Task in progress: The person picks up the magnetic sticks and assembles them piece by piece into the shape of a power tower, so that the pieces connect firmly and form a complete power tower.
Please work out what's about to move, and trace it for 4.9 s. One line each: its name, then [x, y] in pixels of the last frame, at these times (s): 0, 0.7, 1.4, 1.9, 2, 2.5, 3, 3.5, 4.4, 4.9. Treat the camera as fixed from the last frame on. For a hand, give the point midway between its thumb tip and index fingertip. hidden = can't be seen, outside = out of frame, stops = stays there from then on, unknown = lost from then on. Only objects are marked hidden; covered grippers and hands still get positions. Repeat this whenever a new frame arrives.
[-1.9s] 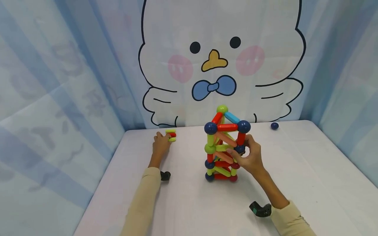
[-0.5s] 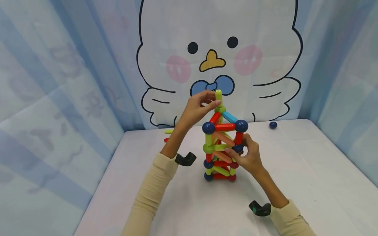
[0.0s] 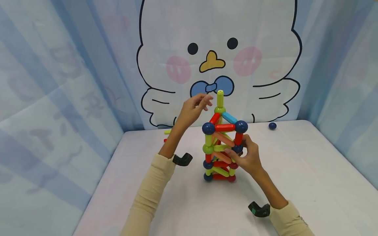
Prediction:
lime green magnetic stick: [220, 99] [220, 99] [220, 99] [220, 99] [220, 99] [220, 99] [220, 99] [225, 101] [235, 110] [235, 110]
red magnetic stick: [166, 140] [166, 140] [185, 137] [198, 113] [201, 113] [207, 116] [207, 116] [204, 116] stops
lime green magnetic stick: [168, 132] [168, 132] [168, 132] [168, 132] [168, 132] [168, 132] [168, 132] [168, 132] [173, 144] [174, 114]
magnetic stick and ball tower: [221, 147] [221, 147] [221, 147] [221, 147] [221, 147] [221, 147] [221, 147] [221, 150] [217, 157] [218, 157]
left hand: [211, 100] [171, 139] [186, 139] [200, 116] [203, 116] [208, 120] [194, 115] [176, 133] [173, 145] [179, 115]
right hand: [231, 146] [231, 146] [231, 146] [231, 146] [231, 146] [231, 146] [231, 147] [230, 150] [227, 164] [227, 164]

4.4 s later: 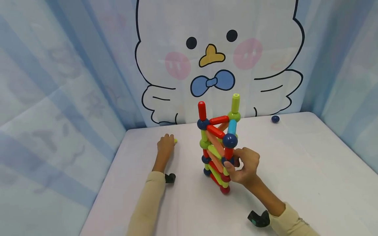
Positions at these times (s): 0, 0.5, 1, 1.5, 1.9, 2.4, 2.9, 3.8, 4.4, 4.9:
lime green magnetic stick: [175, 140] [174, 109] [227, 123] [232, 126] stops
dark blue magnetic ball: [275, 119] [275, 119] [275, 119] [275, 119] [275, 119] [275, 119] [271, 120] [246, 81] [238, 86] [230, 92]
left hand: [175, 141] [180, 111] [228, 127] [232, 131] [221, 128] [206, 119] [208, 121] [210, 121] [206, 118] [206, 115]
right hand: [229, 158] [229, 158] [229, 159] [230, 158] [248, 143] [273, 115] [270, 121] [249, 83] [238, 99] [233, 107]

